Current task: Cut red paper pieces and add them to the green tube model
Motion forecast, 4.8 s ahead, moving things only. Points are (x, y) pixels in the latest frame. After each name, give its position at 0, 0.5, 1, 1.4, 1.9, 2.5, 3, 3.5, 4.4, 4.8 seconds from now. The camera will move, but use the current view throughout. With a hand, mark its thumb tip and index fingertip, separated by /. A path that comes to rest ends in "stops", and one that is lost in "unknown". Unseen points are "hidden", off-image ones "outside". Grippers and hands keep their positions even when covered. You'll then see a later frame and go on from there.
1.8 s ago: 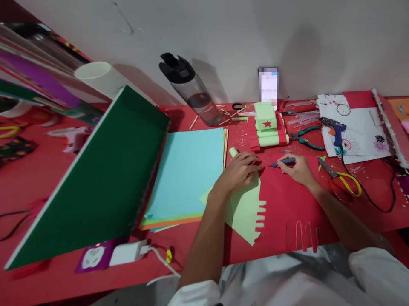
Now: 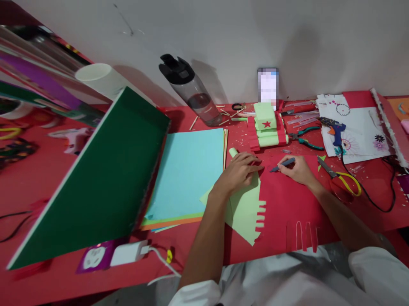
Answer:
blue-grey pen: (282, 165) (284, 165) (297, 154) (302, 151) (298, 152) (291, 154) (291, 157) (287, 158) (284, 159) (285, 160)
clear pen cap: (286, 151) (286, 151) (286, 151) (286, 151) (286, 152) (274, 163) (267, 161) (268, 161) stops
left hand: (249, 171)/(264, 168) (250, 170)/(265, 169) (250, 171)/(264, 169) (250, 171)/(265, 169) (253, 166)/(264, 162) (264, 165)/(269, 162) (264, 164)/(266, 158) (265, 164)/(266, 159) (267, 168)/(269, 163) (267, 167)/(270, 161)
right hand: (278, 166)/(279, 168) (280, 165)/(281, 167) (292, 152)/(290, 154) (289, 151)/(291, 149) (288, 153)/(288, 155) (282, 161)/(277, 156) (293, 153)/(287, 155) (289, 153)/(284, 156) (287, 157)/(280, 157) (287, 158)/(279, 159)

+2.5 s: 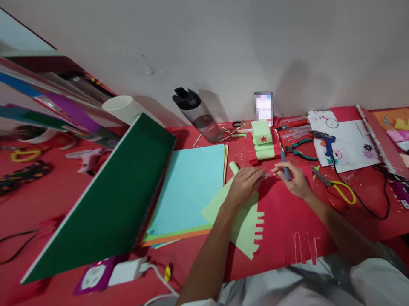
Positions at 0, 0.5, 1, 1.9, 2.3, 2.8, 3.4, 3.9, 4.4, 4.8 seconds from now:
clear pen cap: (270, 174) (264, 172) (265, 173) (266, 175) (266, 174) (281, 168) (282, 163) hidden hidden hidden
red paper sheet with notched edges: (288, 213) (288, 213) (288, 213) (288, 213) (288, 213) (288, 213) (288, 213) (282, 186) (273, 149) (263, 136)
left hand: (262, 177)/(266, 173) (261, 175)/(263, 170) (262, 176)/(263, 171) (264, 179)/(266, 174) (264, 178)/(266, 173) (265, 179)/(269, 168) (264, 181)/(269, 176) (253, 172)/(249, 173) (249, 162)/(245, 155) (250, 159)/(247, 152)
right hand: (277, 172)/(273, 167) (287, 164)/(282, 166) (283, 164)/(279, 167) (282, 168)/(276, 168) (281, 168)/(275, 170) (297, 169)/(292, 174) (317, 166)/(315, 164) (329, 191)/(326, 180) (335, 190)/(329, 185) (329, 197)/(321, 186)

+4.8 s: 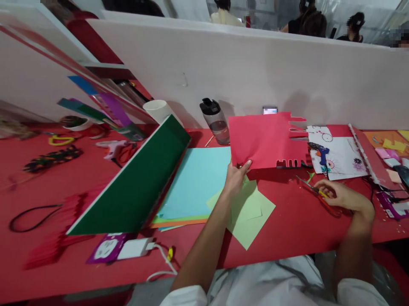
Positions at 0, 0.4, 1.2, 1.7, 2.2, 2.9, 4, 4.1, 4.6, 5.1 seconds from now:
red paper sheet with notched edges: (266, 141) (267, 111) (256, 102) (256, 117) (259, 133) (258, 133) (255, 134) stops
scissors with red and yellow handles: (320, 194) (276, 174) (253, 152) (256, 150) (261, 151) stops
left hand: (253, 159)/(250, 155) (253, 137)/(247, 135) (252, 133)/(247, 134) (253, 134)/(250, 136) (256, 137)/(254, 138) (257, 137)/(254, 137) (260, 138)/(256, 139) (259, 138)/(256, 140) (258, 140)/(256, 142) (257, 139)/(255, 143)
right hand: (320, 199)/(314, 190) (273, 183)/(270, 175) (258, 164)/(255, 162) (256, 162)/(257, 162) (259, 163)/(261, 164) (259, 163)/(262, 163) (261, 161)/(263, 159) stops

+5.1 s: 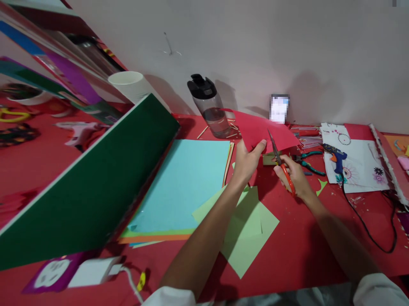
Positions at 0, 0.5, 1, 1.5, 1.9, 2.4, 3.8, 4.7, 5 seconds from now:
red paper sheet with notched edges: (265, 133) (264, 132) (264, 133) (264, 134) (263, 134) (264, 134) (279, 141) stops
scissors with red and yellow handles: (281, 165) (283, 165) (283, 164) (284, 164) (284, 164) (287, 167) (292, 168) (286, 164) (286, 164)
left hand: (265, 139)/(262, 143) (266, 140)/(263, 139) (267, 142)/(262, 142) (265, 141)/(261, 143) (265, 141)/(260, 137) (266, 144)/(260, 138) (274, 151)/(267, 132) (272, 140)/(268, 148) (274, 140)/(270, 148)
right hand: (270, 168)/(271, 164) (272, 172)/(273, 165) (273, 172)/(274, 165) (274, 172)/(277, 163) (279, 172)/(288, 161) (282, 179)/(283, 158) (288, 178)/(284, 168) (288, 172)/(277, 162) (286, 172)/(278, 162)

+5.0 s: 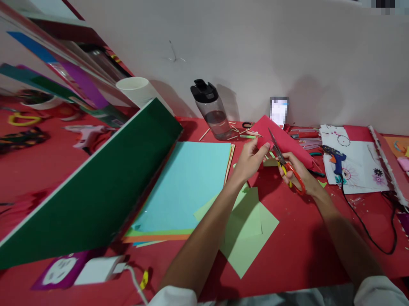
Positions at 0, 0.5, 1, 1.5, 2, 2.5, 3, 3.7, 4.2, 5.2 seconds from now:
left hand: (273, 142)/(269, 150) (272, 142)/(268, 151) (273, 142)/(268, 151) (272, 142)/(268, 151) (274, 144)/(268, 152) (274, 148)/(268, 156) (274, 149)/(268, 156) (274, 149)/(266, 158) (273, 150)/(267, 159) (275, 139)/(268, 153)
right hand: (285, 173)/(278, 163) (283, 172)/(278, 162) (281, 171)/(278, 162) (277, 171)/(278, 161) (280, 174)/(280, 162) (286, 179)/(289, 165) (283, 177)/(287, 166) (281, 178)/(284, 167) (280, 177)/(284, 167) (276, 172)/(280, 161)

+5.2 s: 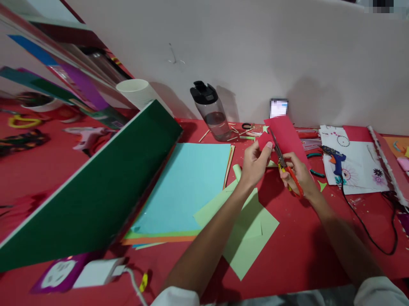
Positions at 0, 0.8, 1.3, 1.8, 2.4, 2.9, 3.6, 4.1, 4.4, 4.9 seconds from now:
red paper sheet with notched edges: (285, 141) (292, 143) (291, 144) (291, 144) (290, 145) (292, 139) (292, 141) (292, 147) (289, 149) (289, 150)
left hand: (274, 140)/(268, 154) (274, 145)/(267, 156) (274, 147)/(266, 157) (275, 147)/(266, 158) (277, 148)/(266, 158) (282, 148)/(274, 154) (275, 144)/(270, 155) (275, 149)/(267, 158) stops
right hand: (276, 173)/(280, 162) (280, 177)/(283, 165) (280, 177)/(284, 165) (281, 176)/(284, 166) (280, 177)/(283, 166) (286, 174)/(282, 162) (283, 177)/(282, 164) stops

